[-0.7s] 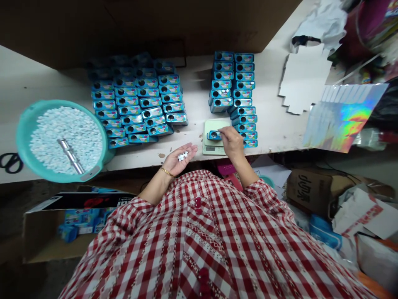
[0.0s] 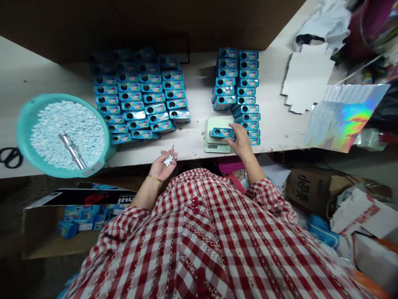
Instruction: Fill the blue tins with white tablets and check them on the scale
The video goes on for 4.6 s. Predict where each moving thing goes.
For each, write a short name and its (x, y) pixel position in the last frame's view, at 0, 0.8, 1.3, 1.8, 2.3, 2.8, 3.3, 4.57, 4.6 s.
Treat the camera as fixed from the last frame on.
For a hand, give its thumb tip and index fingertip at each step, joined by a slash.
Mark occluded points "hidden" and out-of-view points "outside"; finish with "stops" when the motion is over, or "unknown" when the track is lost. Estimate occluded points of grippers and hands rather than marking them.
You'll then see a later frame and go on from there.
blue tin: (222, 133) (181, 123) stops
blue tin: (226, 100) (221, 100) (214, 135) (218, 136) stops
handful of white tablets: (169, 160) (161, 162) (176, 156) (179, 157) (179, 158) (182, 157) (196, 154) (164, 161) (164, 161)
left hand: (170, 155)/(173, 151) (162, 157)/(164, 151) (179, 151)/(182, 147) (179, 152)/(182, 148) (181, 155)/(183, 148) (183, 152)/(187, 145) (197, 145)/(204, 144) (165, 156)/(166, 152) (164, 156)/(166, 152)
right hand: (227, 138)/(228, 126) (221, 105)/(219, 103) (217, 138)/(213, 139) (234, 137)/(232, 132) (230, 137)/(228, 136) (219, 136)/(219, 136) (200, 152)/(196, 148) (224, 139)/(227, 126) (224, 139)/(225, 126)

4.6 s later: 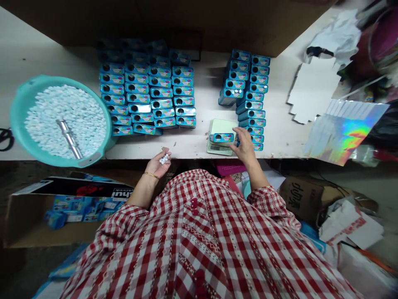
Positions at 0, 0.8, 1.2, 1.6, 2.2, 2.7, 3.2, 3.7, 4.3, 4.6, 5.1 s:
blue tin: (223, 138) (167, 132) stops
blue tin: (233, 94) (233, 94) (225, 101) (222, 136) (223, 136) (227, 136) (227, 136) (227, 136) (227, 136) (227, 136) (221, 136)
handful of white tablets: (165, 158) (163, 159) (169, 157) (175, 154) (177, 156) (189, 166) (190, 167) (201, 149) (183, 155) (198, 151) (189, 154)
left hand: (166, 153)/(168, 149) (165, 153)/(166, 148) (170, 151)/(172, 146) (177, 149)/(179, 144) (179, 150)/(182, 146) (190, 155)/(200, 155) (192, 160)/(198, 154) (204, 145)/(209, 138) (186, 149)/(190, 142) (198, 143)/(206, 141) (191, 146)/(194, 145)
right hand: (228, 142)/(231, 129) (216, 118)/(215, 111) (230, 102)/(227, 105) (224, 139)/(222, 135) (227, 134)/(222, 132) (193, 167)/(189, 164) (194, 167)/(192, 163) (219, 140)/(214, 138) (229, 136)/(225, 136) (221, 137)/(216, 137) (222, 140)/(222, 129)

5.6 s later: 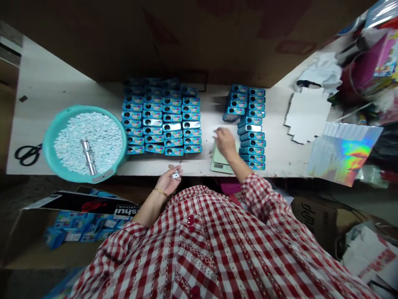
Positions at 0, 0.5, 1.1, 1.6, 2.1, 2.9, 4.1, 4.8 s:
blue tin: (235, 111) (227, 136) (150, 157) stops
blue tin: (237, 104) (237, 104) (237, 104) (237, 104) (237, 104) (237, 104) (237, 104) (227, 132)
handful of white tablets: (176, 175) (186, 172) (191, 177) (196, 181) (195, 179) hidden (155, 168) (183, 171)
left hand: (177, 170)/(180, 167) (188, 170)/(190, 163) (195, 178)/(199, 167) (199, 178)/(204, 170) (199, 176)/(203, 166) (195, 174)/(201, 174) (157, 163)/(156, 160) (182, 165)/(187, 162)
right hand: (213, 137)/(211, 132) (231, 138)/(228, 138) (195, 179)/(190, 177) (207, 173)/(203, 172) (225, 156)/(220, 155) (193, 187)/(186, 189) (186, 152)/(184, 147) (233, 135)/(229, 134)

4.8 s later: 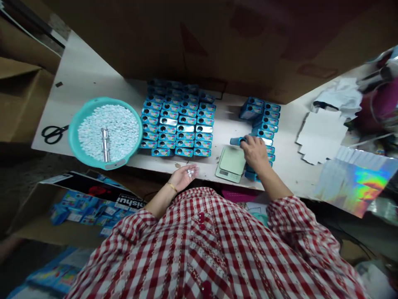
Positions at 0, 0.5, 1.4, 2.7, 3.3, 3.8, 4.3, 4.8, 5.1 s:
blue tin: (239, 141) (235, 163) (235, 163) (235, 163) (234, 163) (183, 164) (179, 157) stops
blue tin: (253, 109) (253, 109) (253, 109) (253, 109) (253, 109) (253, 109) (249, 111) (234, 144) (231, 163)
handful of white tablets: (190, 172) hidden hidden (198, 187) (188, 179) (173, 177) (183, 175) (194, 172) (201, 170)
left hand: (190, 166)/(195, 163) (197, 169)/(204, 167) (201, 174)/(206, 176) (200, 178)/(207, 180) (189, 171)/(194, 171) (175, 172)/(178, 170) (177, 167)/(177, 163) (188, 171)/(190, 168) (199, 168)/(204, 168)
right hand: (244, 145)/(240, 143) (200, 181)/(197, 174) (201, 184)/(198, 184) (209, 184)/(206, 183) (236, 169)/(238, 156) (190, 167)/(187, 160) (246, 114)/(245, 110) (242, 146)/(239, 146) (221, 170)/(219, 166)

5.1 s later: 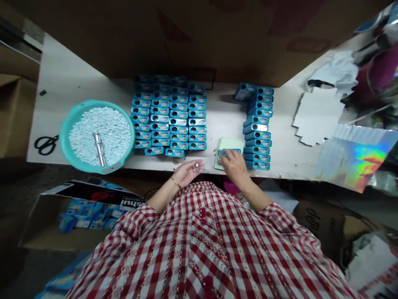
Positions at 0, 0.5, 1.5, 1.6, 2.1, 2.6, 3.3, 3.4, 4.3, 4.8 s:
handful of white tablets: hidden hidden hidden (101, 150) (167, 169) (191, 171) (212, 159) (209, 160) (189, 173) (194, 174)
left hand: (195, 162)/(200, 161) (157, 156)/(156, 151) (111, 140)/(115, 141) (97, 142)/(102, 141) (163, 159)/(163, 163) (196, 163)/(202, 161) (212, 153)/(216, 151) (209, 153)/(213, 151) (189, 167)/(192, 165) (195, 167)/(197, 167)
right hand: (217, 162)/(215, 158) (221, 158)/(215, 158) (227, 165)/(223, 162) (223, 165)/(220, 162) (171, 182)/(167, 176) (196, 172)/(193, 170) (225, 154)/(222, 151) (226, 153)/(222, 150) (228, 165)/(227, 161) (231, 162)/(228, 159)

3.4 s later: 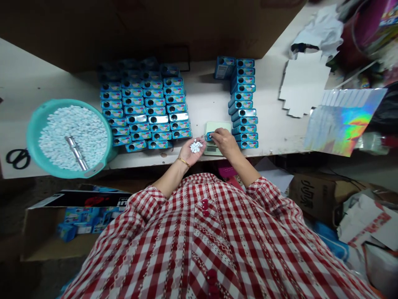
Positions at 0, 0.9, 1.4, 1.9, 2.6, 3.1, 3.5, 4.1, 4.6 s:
handful of white tablets: (196, 146) (178, 163) (183, 163) (182, 163) (190, 163) (189, 165) (191, 160) (188, 165) (189, 165)
left hand: (196, 140)/(199, 137) (177, 156)/(179, 154) (183, 156)/(185, 155) (183, 157)/(185, 155) (191, 156)/(196, 151) (191, 158)/(193, 157) (193, 153)/(198, 150) (191, 157)/(194, 155) (191, 160)/(196, 156)
right hand: (212, 137)/(208, 134) (218, 149)/(217, 146) (218, 144)/(215, 142) (228, 140)/(224, 138) (197, 159)/(192, 154) (193, 164)/(191, 162) (198, 157)/(195, 157) (195, 165)/(190, 161) (197, 162)/(193, 161)

